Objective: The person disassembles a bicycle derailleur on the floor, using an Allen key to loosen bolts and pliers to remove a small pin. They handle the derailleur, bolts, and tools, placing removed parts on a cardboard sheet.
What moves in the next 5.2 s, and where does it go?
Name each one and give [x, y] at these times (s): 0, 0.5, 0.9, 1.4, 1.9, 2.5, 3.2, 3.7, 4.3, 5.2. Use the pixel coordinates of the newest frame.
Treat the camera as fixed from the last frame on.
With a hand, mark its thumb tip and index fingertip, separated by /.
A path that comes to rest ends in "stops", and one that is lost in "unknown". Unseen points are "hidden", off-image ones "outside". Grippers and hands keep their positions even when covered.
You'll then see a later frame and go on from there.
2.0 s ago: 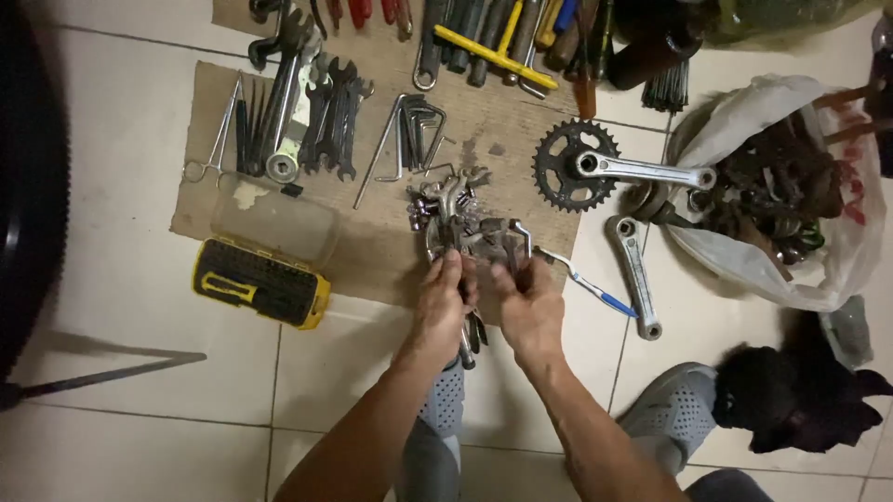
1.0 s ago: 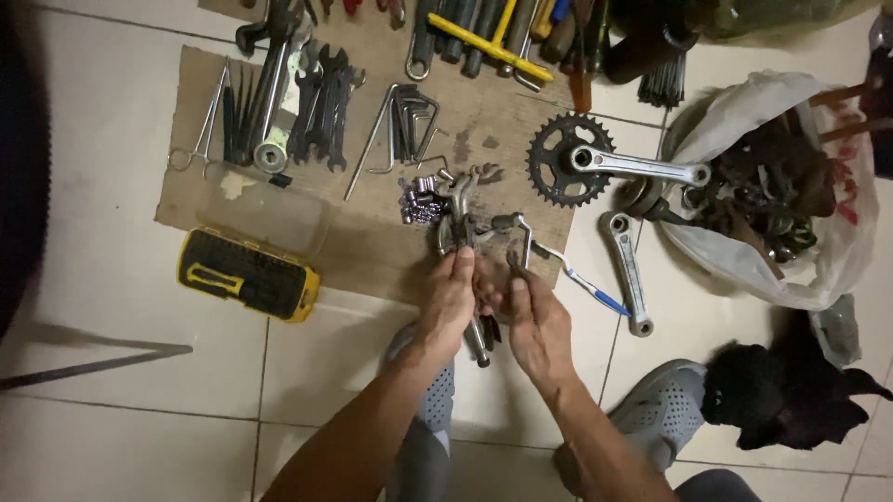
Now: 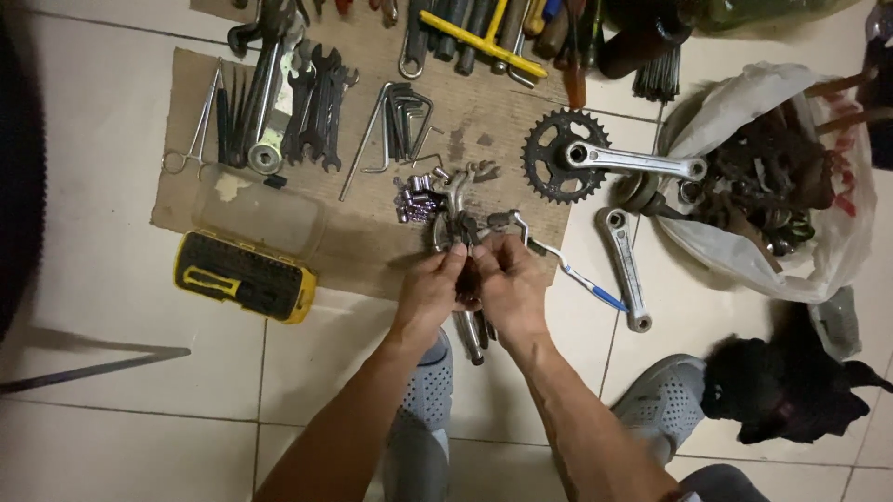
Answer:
dark open-end wrench: [472, 259] [470, 258] [469, 251] [461, 259] [475, 262] [466, 259] [469, 260] [502, 223] [486, 203] [470, 266]
gray open-end wrench: [458, 240] [458, 239] [455, 236] [437, 237] [451, 238] [448, 240] [451, 238] [446, 233] [442, 231] [441, 240]
left hand: [464, 242]/[473, 262] [459, 242]/[470, 262] [460, 232]/[477, 256] [439, 241]/[444, 275] [447, 242]/[461, 276] [451, 242]/[459, 274] [450, 243]/[459, 273] [445, 241]/[443, 274] [446, 241]/[439, 272] [435, 249]/[437, 261]
right hand: [483, 245]/[480, 248] [480, 241]/[480, 246] [474, 235]/[481, 241] [467, 236]/[477, 256] [483, 250]/[486, 264] [475, 249]/[464, 258] [476, 246]/[472, 250] [509, 227]/[503, 223] [478, 192]/[490, 195] [465, 259]/[461, 259]

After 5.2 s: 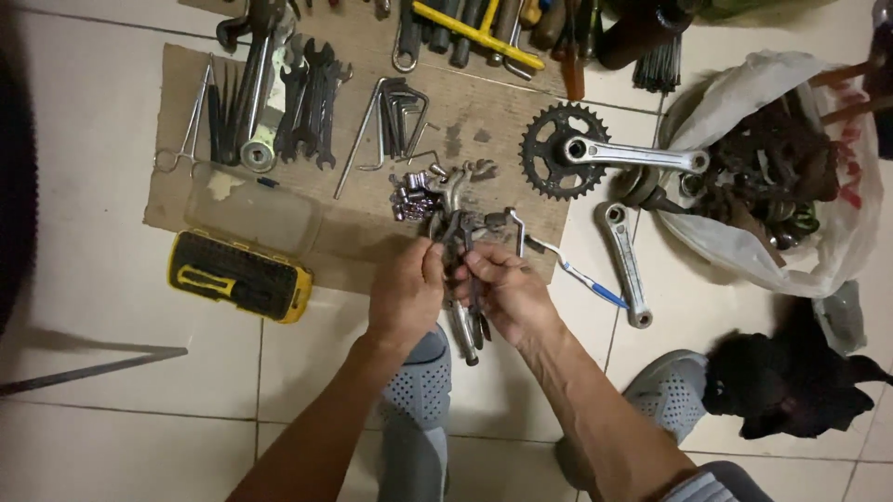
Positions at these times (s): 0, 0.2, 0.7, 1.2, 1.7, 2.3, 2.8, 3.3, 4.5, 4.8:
dark open-end wrench: [470, 262] [470, 263] [480, 200] [499, 230] [462, 262] [499, 213] [478, 209] stops
right hand: [465, 255]/[461, 255] [470, 251]/[465, 249] [480, 188]/[490, 198] [490, 241]/[484, 234] [460, 249]/[453, 248] [521, 218]/[501, 211] [454, 219]/[465, 224] [465, 220]/[472, 224] stops

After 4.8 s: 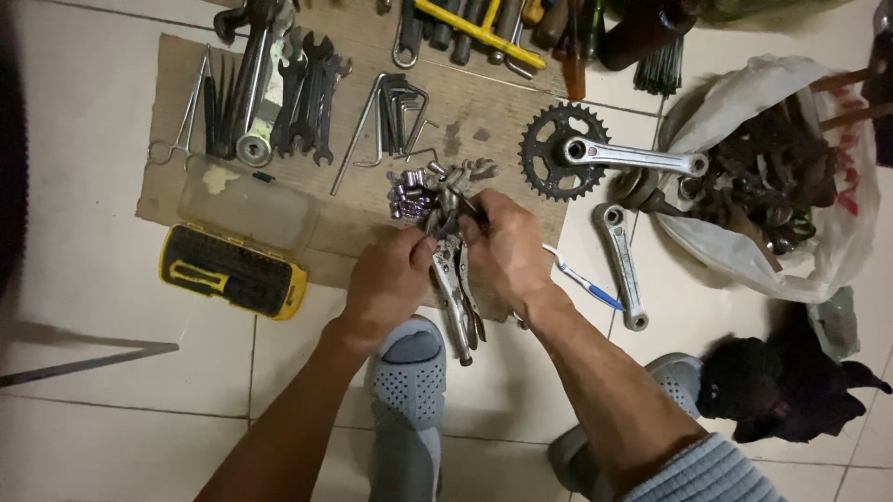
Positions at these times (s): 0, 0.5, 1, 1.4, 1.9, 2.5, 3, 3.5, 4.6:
metal bicycle derailleur: [456, 197] [456, 197] [456, 197] [456, 197] [456, 197] [456, 197] [456, 197] [457, 202] [487, 212]
dark open-end wrench: [474, 209] [474, 210] [493, 208] [519, 198] [543, 208] [558, 236] [554, 263] [543, 262] [507, 275]
gray open-end wrench: [433, 233] [432, 233] [434, 233] [438, 231] [477, 285] [500, 270] [529, 288] [526, 285] [518, 301]
left hand: [428, 239]/[430, 252] [428, 237]/[430, 251] [426, 238]/[431, 251] [432, 239]/[435, 257] [475, 299]/[469, 304] [493, 291]/[501, 291] [481, 277]/[470, 270] [471, 262]/[438, 246] [472, 273]/[454, 226]
right hand: [461, 222]/[463, 222] [457, 221]/[465, 216] [478, 216]/[481, 215] [506, 212]/[511, 209] [530, 214]/[535, 208] [515, 238]/[525, 241] [526, 262]/[534, 269] [520, 271]/[532, 261] [503, 276]/[493, 266]

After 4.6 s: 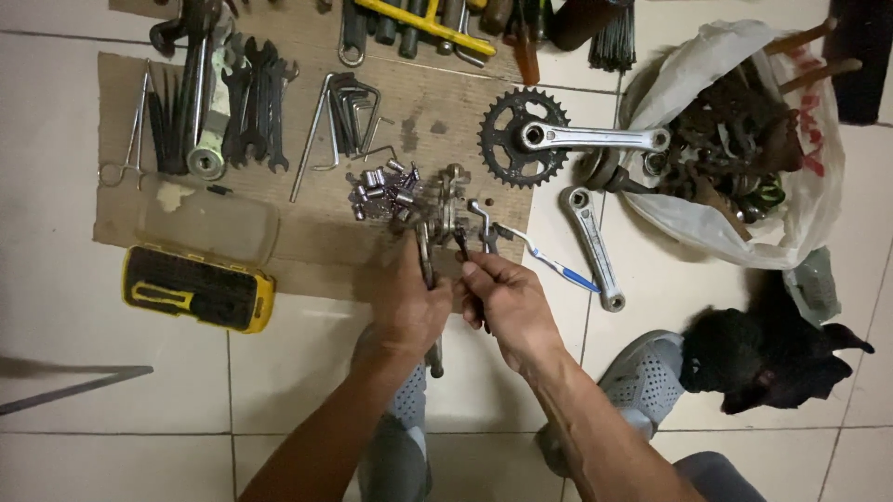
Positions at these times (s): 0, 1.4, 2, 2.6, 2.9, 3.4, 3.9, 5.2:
silver locking pliers: [430, 296] [447, 317] [445, 321] [446, 322] [442, 322] [435, 320] [440, 323] [441, 332]
metal bicycle derailleur: [446, 206] [459, 217] [464, 217] [463, 216] [458, 214] [463, 213] [471, 217] [470, 225]
dark open-end wrench: [470, 268] [495, 275] [489, 277] [474, 266] [466, 265] [486, 255] [530, 260] [502, 263]
gray open-end wrench: [483, 293] [520, 254] [529, 268] stops
left hand: [435, 269]/[414, 223] [451, 226]/[444, 243] [458, 223]/[442, 230] [460, 224]/[452, 230] [455, 222]/[446, 222] [448, 220]/[453, 238] [455, 219]/[470, 231] [450, 228]/[462, 254]
right hand: [465, 269]/[457, 260] [492, 297]/[492, 285] [492, 301]/[488, 282] [487, 264]/[465, 288] [476, 267]/[458, 288] [478, 263]/[480, 255] [493, 262]/[495, 255] [468, 263]/[473, 261]

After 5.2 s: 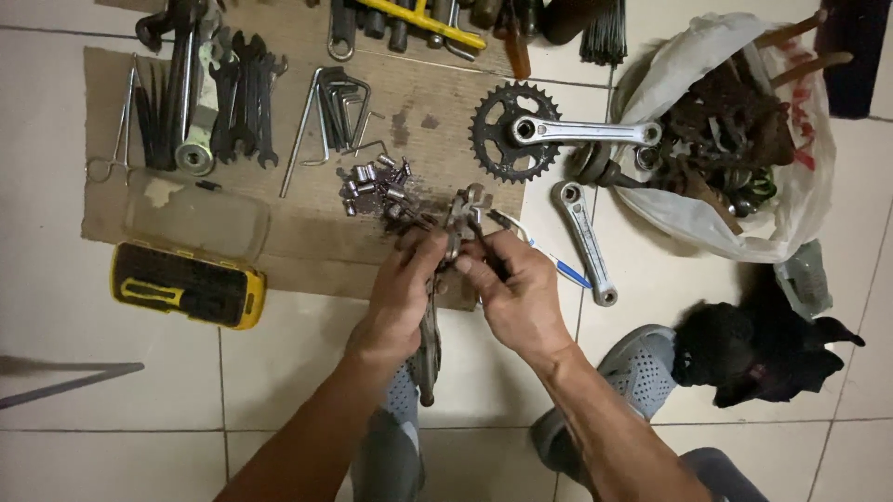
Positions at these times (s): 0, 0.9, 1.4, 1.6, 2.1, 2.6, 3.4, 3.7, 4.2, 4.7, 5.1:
silver locking pliers: [428, 326] [430, 327] [433, 316] [443, 314] [498, 380] [458, 384] [471, 355] [476, 349] [462, 373] [459, 364] [461, 361]
metal bicycle derailleur: [460, 220] [428, 215] [433, 204] [446, 198] [535, 204] [517, 229] [484, 202] [493, 200] [494, 233] [494, 223] [498, 222]
dark open-end wrench: [493, 258] [466, 271] [471, 287] [481, 285] [602, 265] [632, 231] [516, 297] [521, 293] [550, 250] [578, 259] [568, 252]
left hand: [440, 223]/[452, 249] [415, 227]/[434, 254] [426, 221]/[430, 222] [436, 216]/[446, 237] [514, 183]/[536, 227] [494, 246]/[506, 250] [477, 237]/[484, 252] [480, 237]/[489, 250] [482, 245]/[493, 257] stops
right hand: [459, 258]/[464, 256] [465, 273]/[443, 266] [473, 284]/[452, 274] [476, 279]/[453, 275] [579, 257]/[567, 247] [647, 227]/[652, 230] [512, 317]/[496, 281] [517, 307]/[495, 277] [570, 237]/[545, 239] [550, 268]/[552, 264] [513, 265]/[512, 266]

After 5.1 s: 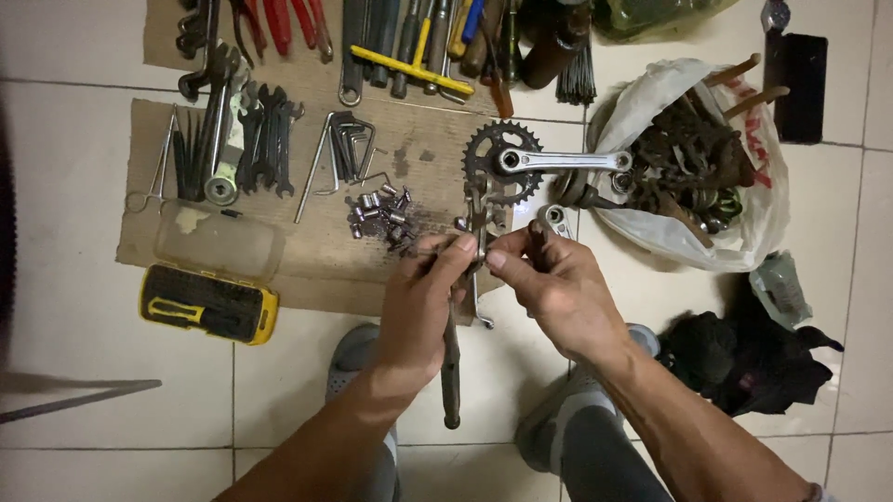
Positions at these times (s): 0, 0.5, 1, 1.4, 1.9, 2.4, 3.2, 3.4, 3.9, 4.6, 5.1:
silver locking pliers: [451, 343] [451, 346] [451, 346] [452, 345] [452, 345] [450, 345] [450, 344] [449, 344] [449, 343] [448, 343] [427, 340]
metal bicycle derailleur: [479, 223] [480, 226] [481, 226] [482, 226] [482, 227] [479, 228] [478, 226] [479, 226] [477, 225] [476, 225] [436, 226]
left hand: [467, 238]/[473, 254] [474, 238]/[479, 250] [471, 240]/[474, 251] [473, 242]/[475, 250] [475, 243]/[476, 252] [470, 243]/[472, 254] [472, 241]/[473, 252] [472, 240]/[475, 251] [467, 243]/[469, 254] [468, 239]/[471, 246] [430, 238]/[429, 247]
right hand: [493, 259]/[493, 262] [489, 251]/[485, 257] [494, 261]/[491, 260] [495, 263]/[497, 260] [495, 270]/[497, 261] [495, 270]/[500, 254] [489, 265]/[493, 246] [500, 261]/[498, 266] [490, 263]/[490, 254] [495, 253]/[488, 257] [502, 248]/[504, 232]

